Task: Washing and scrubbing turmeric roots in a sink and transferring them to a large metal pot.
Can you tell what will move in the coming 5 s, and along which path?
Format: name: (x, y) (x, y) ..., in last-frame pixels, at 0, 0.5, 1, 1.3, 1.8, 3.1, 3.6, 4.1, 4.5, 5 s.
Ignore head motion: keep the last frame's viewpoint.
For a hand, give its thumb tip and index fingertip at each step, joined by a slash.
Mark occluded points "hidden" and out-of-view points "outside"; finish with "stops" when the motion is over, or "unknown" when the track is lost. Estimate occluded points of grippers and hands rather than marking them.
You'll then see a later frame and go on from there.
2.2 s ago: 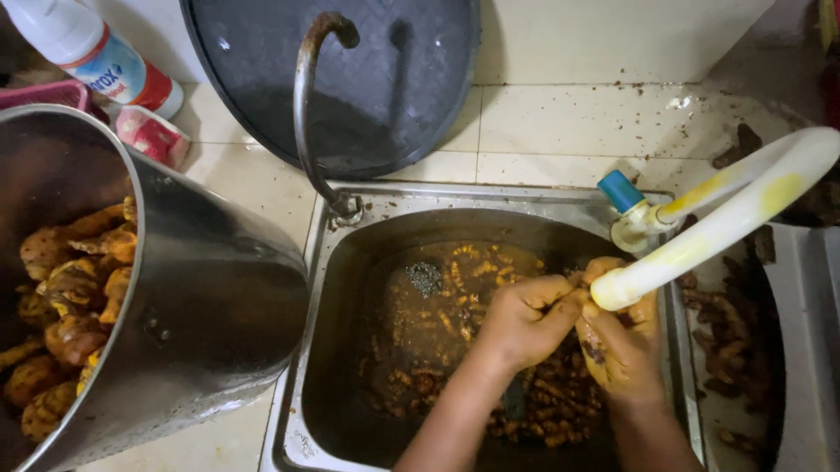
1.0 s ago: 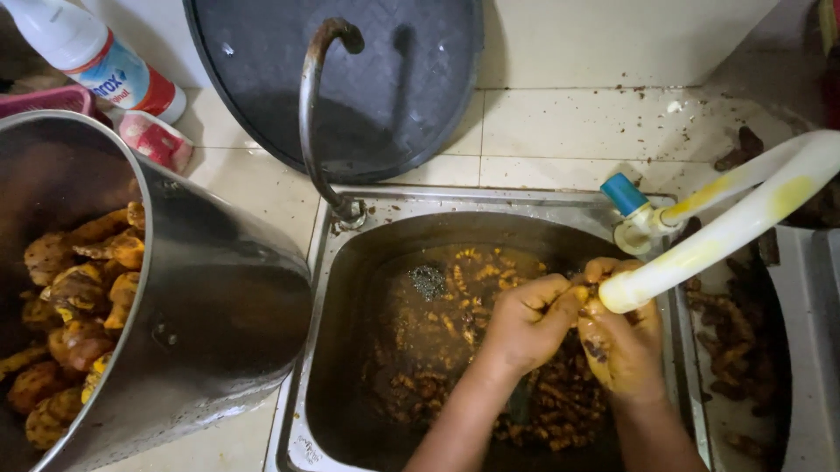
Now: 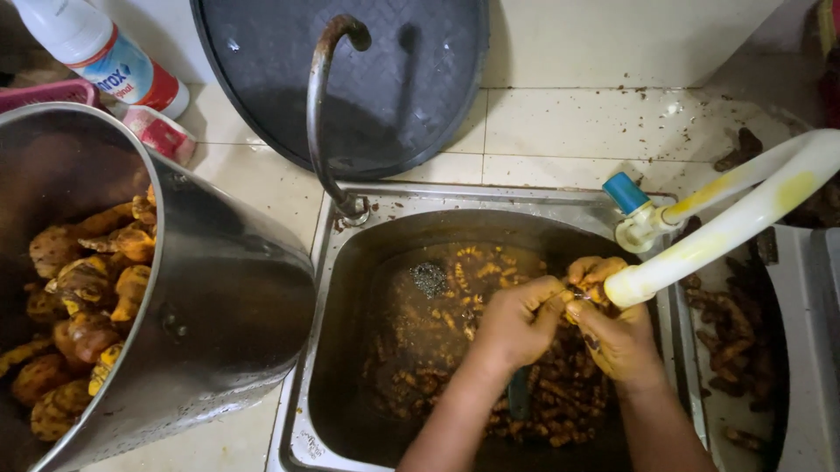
knobby turmeric root: (587, 290) (591, 283) (588, 289) (592, 292) (596, 300) (579, 295) (567, 296) (576, 292) (578, 294) (591, 295)
thin bent metal wire: hidden (543, 271) (561, 290) (452, 340) (447, 351) (456, 360) (425, 392) (435, 369) (450, 360) (441, 375)
left hand: (561, 297)/(568, 310) (529, 276)/(533, 271) (559, 299)/(565, 290) (558, 300)/(564, 292) (566, 307)/(572, 299) (548, 290)/(555, 286) (526, 268)/(523, 265) (544, 297)/(552, 284) (553, 300)/(560, 285) (555, 293)/(564, 279)
right hand: (570, 303)/(597, 279) (595, 279)/(582, 266) (602, 280)/(577, 270) (563, 306)/(581, 272) (565, 316)/(577, 277) (551, 290)/(559, 275) (539, 302)/(559, 269) (553, 303)/(560, 262) (555, 297)/(561, 266) (559, 298)/(578, 270)

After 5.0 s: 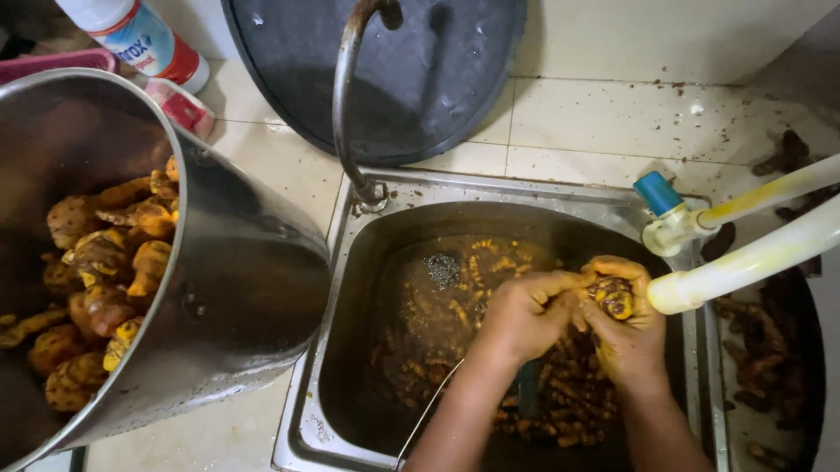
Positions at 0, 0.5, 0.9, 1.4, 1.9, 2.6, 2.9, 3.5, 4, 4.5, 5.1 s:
knobby turmeric root: (612, 298) (603, 306) (605, 305) (621, 314) (629, 320) (598, 315) (585, 295) (584, 293) (587, 298) (580, 304) (567, 294)
thin bent metal wire: (453, 371) (460, 361) (457, 354) (461, 361) (477, 381) (462, 354) (497, 329) (561, 282) (544, 303) (456, 307) (533, 281)
left hand: (575, 294)/(585, 280) (570, 293)/(582, 282) (573, 301)/(586, 301) (592, 316)/(596, 309) (594, 310)/(608, 303) (582, 294)/(585, 289) (555, 284)/(564, 269) (551, 289)/(549, 296) (563, 305)/(567, 302) (559, 307)/(566, 298) (545, 286)/(551, 285)
right hand: (577, 299)/(599, 271) (573, 311)/(587, 277) (577, 317)/(587, 279) (594, 331)/(588, 272) (594, 325)/(601, 290) (566, 323)/(580, 265) (582, 312)/(582, 270) (569, 313)/(570, 271) (567, 323)/(571, 277) (561, 317)/(560, 287) (545, 315)/(561, 270)

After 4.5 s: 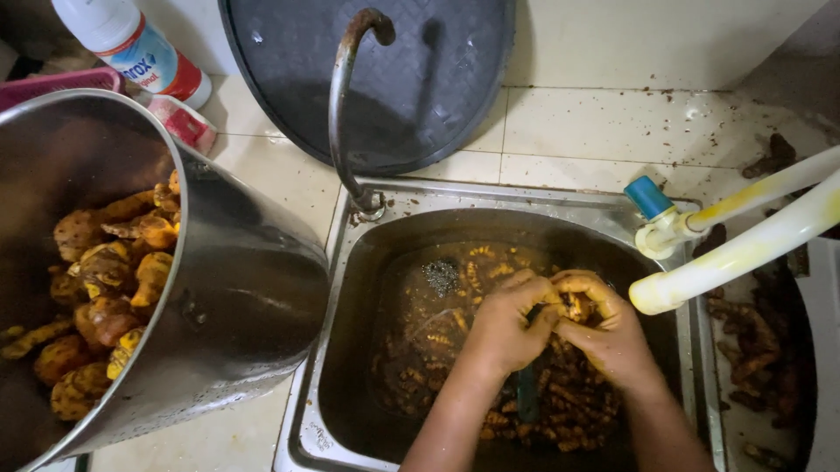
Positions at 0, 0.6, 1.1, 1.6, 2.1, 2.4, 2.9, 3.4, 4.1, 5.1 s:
knobby turmeric root: (576, 307) (563, 298) (573, 303) (563, 298) (573, 280) (583, 296) (578, 301) (579, 303) (572, 305) (572, 288)
thin bent metal wire: (453, 312) (528, 285) (546, 301) (494, 328) (444, 355) (543, 298) (441, 337) (457, 352) (446, 347) (543, 289)
left hand: (554, 310)/(561, 302) (541, 290)/(546, 289) (551, 306)/(554, 292) (534, 290)/(536, 290) (534, 288)/(538, 285) (553, 300)/(548, 302) (551, 305)/(553, 311) (550, 294)/(554, 292) (545, 299)/(554, 290) (537, 297)/(542, 302)
right hand: (557, 321)/(556, 291) (542, 318)/(557, 274) (546, 322)/(556, 282) (550, 315)/(559, 272) (569, 291)/(574, 259) (563, 309)/(578, 274) (554, 312)/(564, 284) (559, 312)/(568, 286) (556, 322)/(563, 289) (556, 317)/(570, 267)

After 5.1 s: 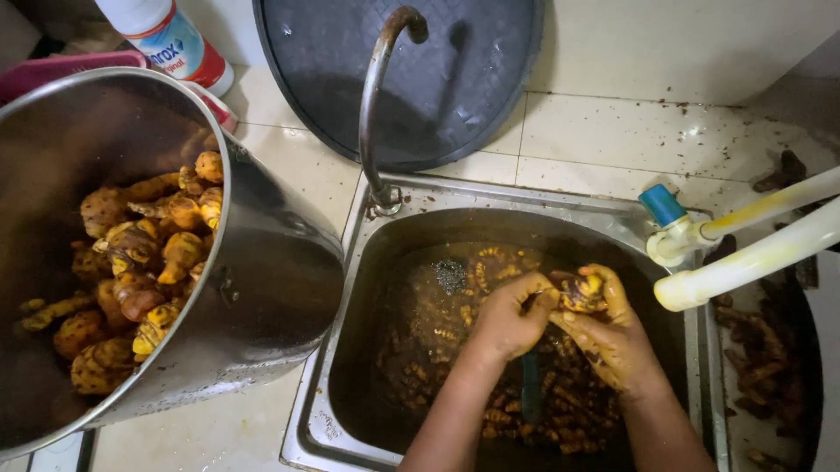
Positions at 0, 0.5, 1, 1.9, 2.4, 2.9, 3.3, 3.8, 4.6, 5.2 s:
knobby turmeric root: (581, 292) (586, 295) (594, 307) (605, 310) (601, 311) (603, 315) (611, 303) (610, 316) (601, 315) (574, 291)
thin bent metal wire: (554, 291) (579, 305) hidden hidden hidden hidden hidden (478, 368) (523, 314) (554, 278)
left hand: (548, 298)/(553, 304) (558, 307)/(567, 308) (567, 301)/(568, 291) (576, 303)/(581, 309) (577, 310)/(580, 321) (580, 305)/(586, 311) (575, 309)/(584, 315) (576, 312)/(586, 315) (579, 314)/(582, 305) (544, 288)/(553, 295)
right hand: (564, 320)/(579, 272) (570, 311)/(576, 276) (569, 317)/(586, 293) (581, 322)/(591, 297) (579, 327)/(587, 300) (581, 328)/(587, 298) (601, 319)/(601, 285) (583, 322)/(591, 302) (579, 324)/(577, 297) (589, 294)/(580, 265)

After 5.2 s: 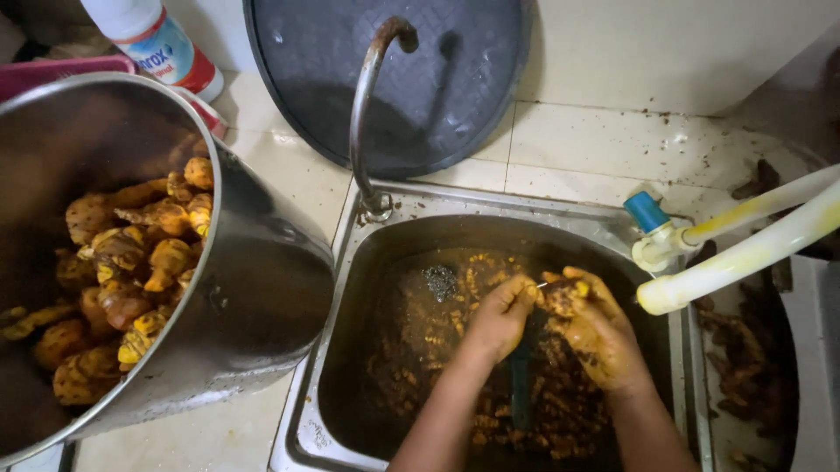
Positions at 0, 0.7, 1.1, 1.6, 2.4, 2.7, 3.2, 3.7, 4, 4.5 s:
knobby turmeric root: (562, 296) (576, 303) (568, 301) (580, 297) (584, 304) (587, 302) (595, 308) (596, 305) stops
thin bent metal wire: (542, 283) hidden hidden hidden hidden hidden (574, 304) (579, 317) (579, 311) (478, 372)
left hand: (532, 294)/(541, 300) (543, 319)/(557, 311) (540, 293)/(543, 308) (552, 318)/(557, 298) (557, 312)/(558, 320) (565, 326)/(579, 310) (555, 321)/(569, 319) (561, 328)/(579, 328) (557, 327)/(577, 317) (556, 322)/(575, 314)
right hand: (576, 299)/(566, 270) (558, 318)/(576, 289) (553, 320)/(573, 288) (571, 313)/(574, 278) (573, 322)/(581, 289) (576, 326)/(583, 288) (574, 319)/(592, 304) (577, 325)/(598, 291) (578, 319)/(603, 294) (578, 315)/(607, 299)

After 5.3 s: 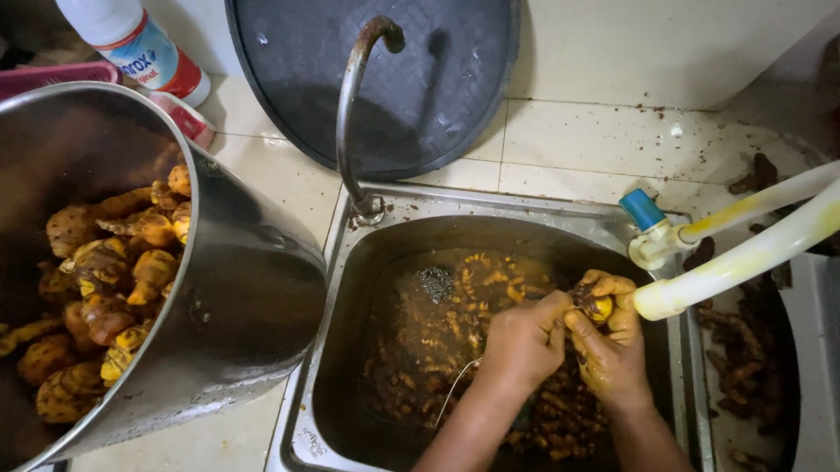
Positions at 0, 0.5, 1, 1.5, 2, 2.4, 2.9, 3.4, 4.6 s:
knobby turmeric root: (593, 305) (591, 304) (585, 307) (588, 308) (580, 295) (576, 294) (581, 297) (582, 297) (567, 295)
thin bent metal wire: (467, 367) (577, 313) (467, 373) (515, 340) (563, 307) (562, 309) (569, 308) (468, 374) hidden
left hand: (553, 322)/(568, 317) (560, 322)/(572, 320) (547, 325)/(563, 322) (541, 317)/(552, 305) (551, 312)/(558, 306) (547, 321)/(551, 327) (552, 320)/(562, 323) (544, 323)/(560, 315) (541, 302)/(548, 312)
right hand: (571, 318)/(597, 298) (571, 324)/(596, 290) (568, 320)/(585, 294) (576, 322)/(595, 291) (599, 292)/(585, 271) (560, 315)/(572, 276) (566, 315)/(580, 281) (566, 312)/(583, 279) (556, 306)/(564, 284)

